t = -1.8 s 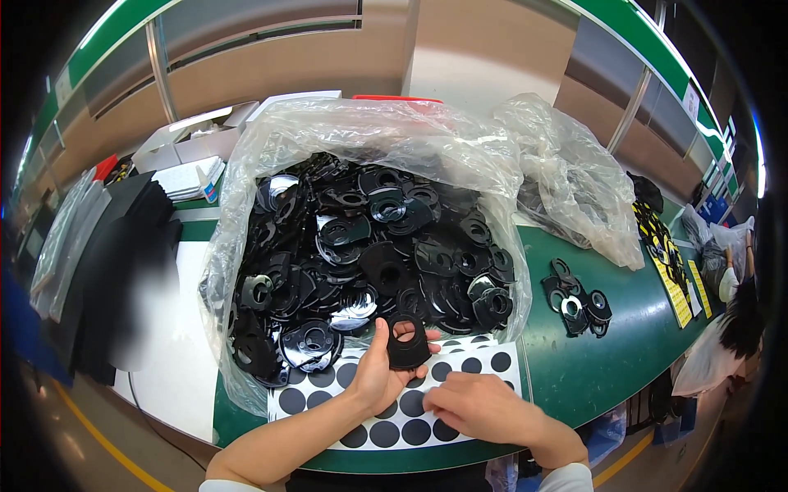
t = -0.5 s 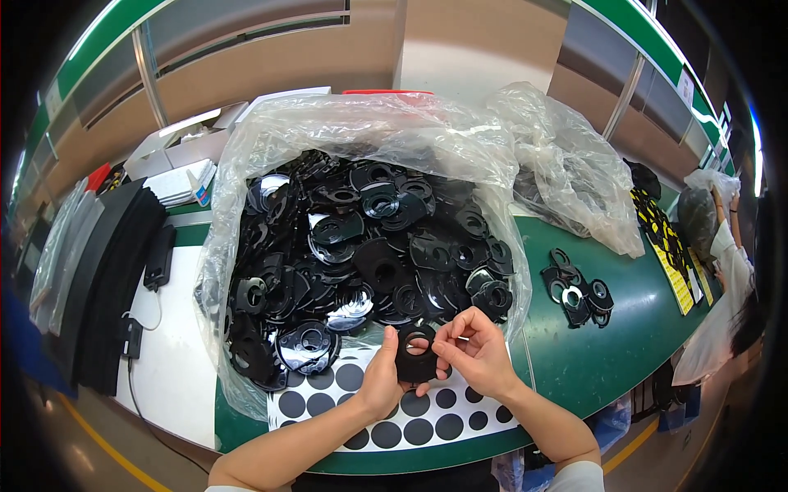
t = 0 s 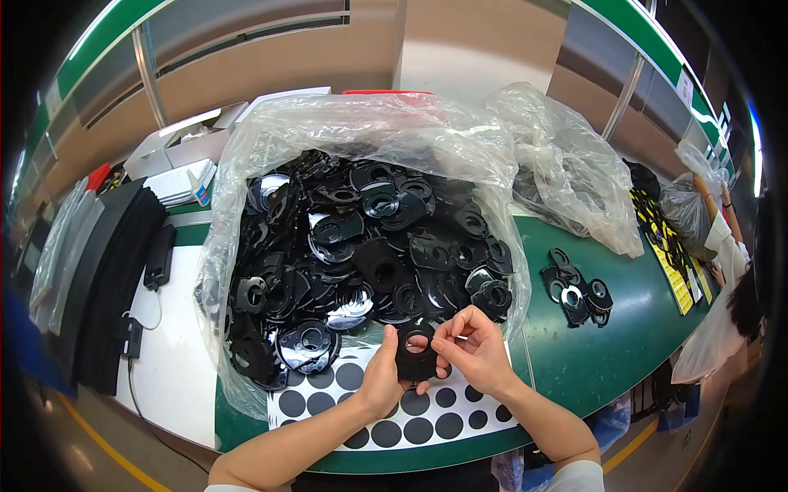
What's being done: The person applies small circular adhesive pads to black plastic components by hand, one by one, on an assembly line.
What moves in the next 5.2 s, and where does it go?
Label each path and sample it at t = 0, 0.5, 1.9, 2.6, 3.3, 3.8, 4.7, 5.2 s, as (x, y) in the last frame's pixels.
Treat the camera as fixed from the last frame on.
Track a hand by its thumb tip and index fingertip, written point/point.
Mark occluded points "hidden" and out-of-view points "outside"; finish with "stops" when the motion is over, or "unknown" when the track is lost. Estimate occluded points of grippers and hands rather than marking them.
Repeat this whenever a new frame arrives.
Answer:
black plastic plate with round hole: (415, 354) (415, 353) (420, 357) (426, 367) (429, 368) (583, 286) (597, 286) (597, 286)
black plastic plate with round hole: (308, 343) (308, 343) (308, 343) (308, 343) (308, 343) (316, 342) (416, 349) (414, 347)
small black adhesive ring pad: (419, 341) (418, 341) (420, 343) (432, 353) (434, 357) hidden hidden hidden
right hand: (437, 343)/(455, 336) (436, 345)/(458, 337) (454, 339)/(455, 326) (440, 343)/(452, 342) (457, 341)/(461, 342) (584, 272)/(589, 264) (454, 426)/(447, 404) (454, 421)/(454, 408)

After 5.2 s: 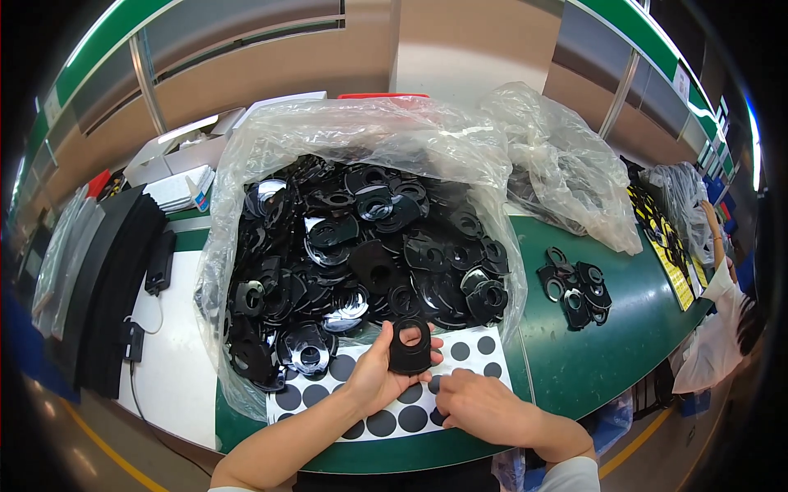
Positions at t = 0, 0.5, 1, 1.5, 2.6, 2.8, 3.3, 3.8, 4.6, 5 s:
black plastic plate with round hole: (410, 348) (413, 350) (413, 351) (414, 352) (413, 352) (412, 353) (414, 354) (422, 361) stops
small black adhesive ring pad: hidden (456, 351) (418, 338) (418, 340) (415, 342) (414, 342) (415, 343) (424, 349) (431, 356) (429, 353)
left hand: (384, 320)/(431, 329) (385, 323)/(431, 340) (382, 321)/(429, 345) (386, 322)/(433, 347) (412, 348)/(429, 351) (412, 349)/(428, 351) (416, 352)/(429, 350) (424, 358)/(433, 350) (405, 328)/(448, 353) (391, 321)/(445, 352)
right hand: (452, 422)/(451, 409) (460, 379)/(466, 375) (432, 343)/(434, 346) (434, 344)/(436, 347) (431, 346)/(433, 349) (431, 347)/(433, 349) (441, 340)/(440, 340) (442, 338)/(436, 331) (431, 342)/(451, 344) (437, 352)/(451, 343)

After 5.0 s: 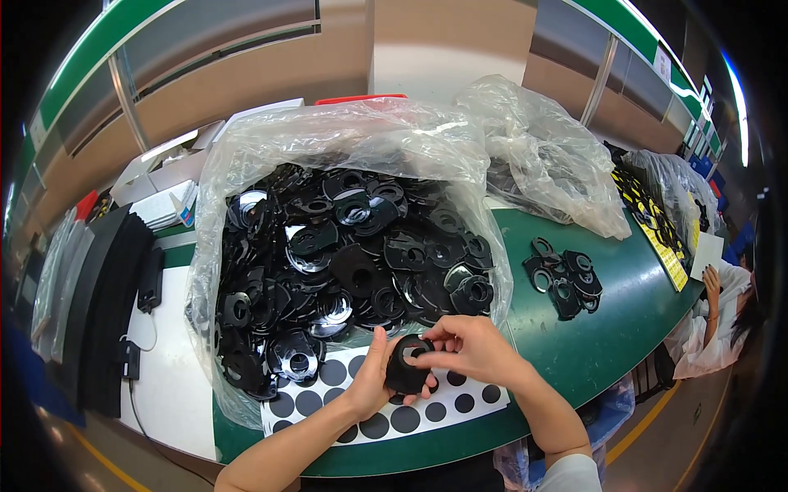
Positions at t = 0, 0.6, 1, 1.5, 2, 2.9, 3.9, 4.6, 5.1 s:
black plastic plate with round hole: (409, 365) (405, 367) (404, 361) (406, 362) (565, 273) (574, 269) stops
black plastic plate with round hole: (294, 355) (294, 355) (294, 355) (294, 355) (295, 350) (387, 350) (397, 351) stops
small black adhesive ring pad: hidden hidden hidden hidden hidden hidden (418, 354) (398, 340) (398, 342)
left hand: (373, 323)/(431, 351) (371, 325)/(427, 350) (362, 321)/(423, 346) (374, 327)/(427, 346) (323, 386)/(307, 367) (357, 322)/(383, 347) (366, 324)/(413, 337) stops
right hand: (422, 352)/(437, 341) (421, 360)/(427, 342) (422, 345)/(420, 334) (412, 364)/(419, 341) (568, 252)/(571, 248) (425, 407)/(419, 381) (424, 361)/(428, 349) (417, 338)/(427, 328) (416, 338)/(427, 329)

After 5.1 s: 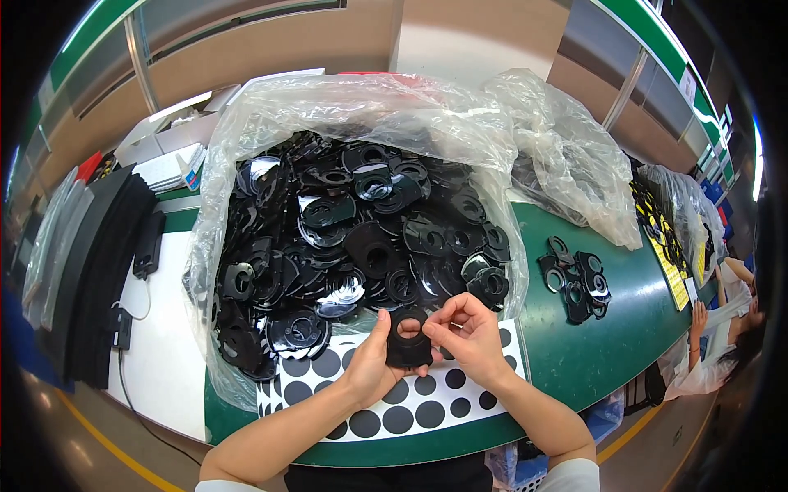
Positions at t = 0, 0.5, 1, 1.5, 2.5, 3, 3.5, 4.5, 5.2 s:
black plastic plate with round hole: (409, 338) (409, 339) (410, 339) (419, 343) (417, 361) (565, 236) stops
black plastic plate with round hole: (340, 292) (340, 292) (340, 292) (340, 292) (340, 292) (340, 292) (341, 295) (422, 343) (413, 346)
small black adhesive ring pad: (410, 328) (410, 328) (406, 327) (417, 333) (420, 349) hidden hidden hidden hidden
left hand: (378, 308)/(428, 327) (392, 313)/(426, 330) (408, 329)/(418, 328) (418, 334)/(425, 319) (385, 307)/(437, 331) (358, 309)/(350, 290) (360, 311)/(346, 308) (423, 343)/(418, 324) (381, 311)/(436, 333)
right hand: (429, 326)/(441, 318) (428, 329)/(442, 324) (434, 333)/(435, 321) (437, 329)/(429, 318) (436, 337)/(447, 339) (554, 265)/(543, 271) (437, 425)/(433, 401) (432, 421)/(431, 404) (473, 343)/(485, 330)

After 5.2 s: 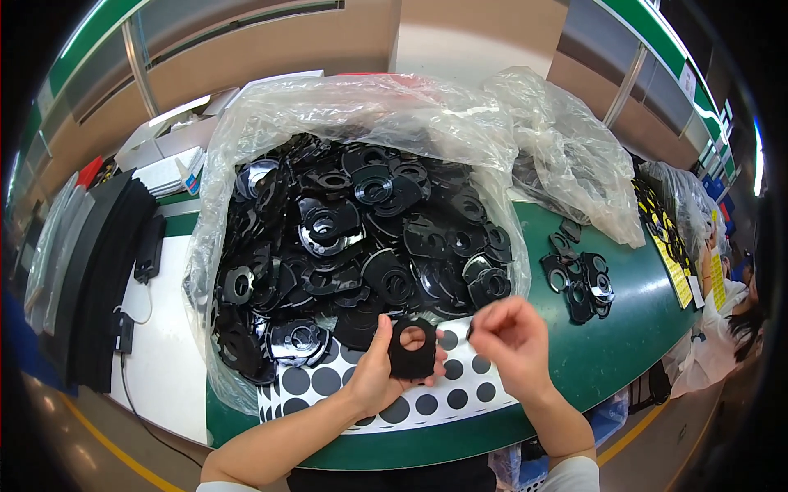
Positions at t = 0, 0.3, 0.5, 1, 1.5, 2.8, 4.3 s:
small black adhesive ring pad: (470, 330) (472, 303) (436, 323) (414, 337) (455, 309) (413, 337) (411, 335)
left hand: (380, 314)/(437, 335) (405, 335)/(429, 351) (386, 319)/(434, 344) (379, 316)/(427, 340) (412, 350)/(424, 336) (377, 316)/(426, 342) (409, 337)/(419, 344)
right hand: (473, 346)/(485, 333) (476, 317)/(489, 304) (453, 331)/(464, 314) (434, 342)/(447, 324) (461, 316)/(478, 301) (432, 341)/(448, 324) (429, 347)/(444, 333)

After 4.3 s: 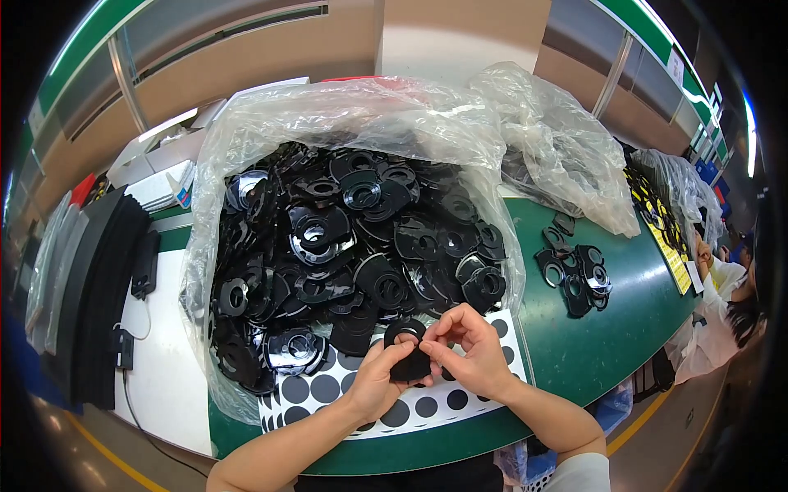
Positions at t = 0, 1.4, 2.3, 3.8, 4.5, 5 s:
black plastic plate with round hole: (408, 349) (415, 354) (423, 361) (416, 360) (412, 355) (491, 285)
small black adhesive ring pad: (408, 338) (415, 344) (427, 352) (418, 350) (414, 344) hidden
left hand: (406, 340)/(416, 347) (419, 344)/(427, 338) (382, 333)/(428, 326) (375, 319)/(426, 327) (368, 313)/(428, 330) (410, 343)/(406, 326)
right hand: (426, 349)/(441, 334) (440, 338)/(430, 325) (432, 337)/(447, 345) (425, 364)/(443, 342) (429, 346)/(431, 334) (523, 263)/(520, 262)

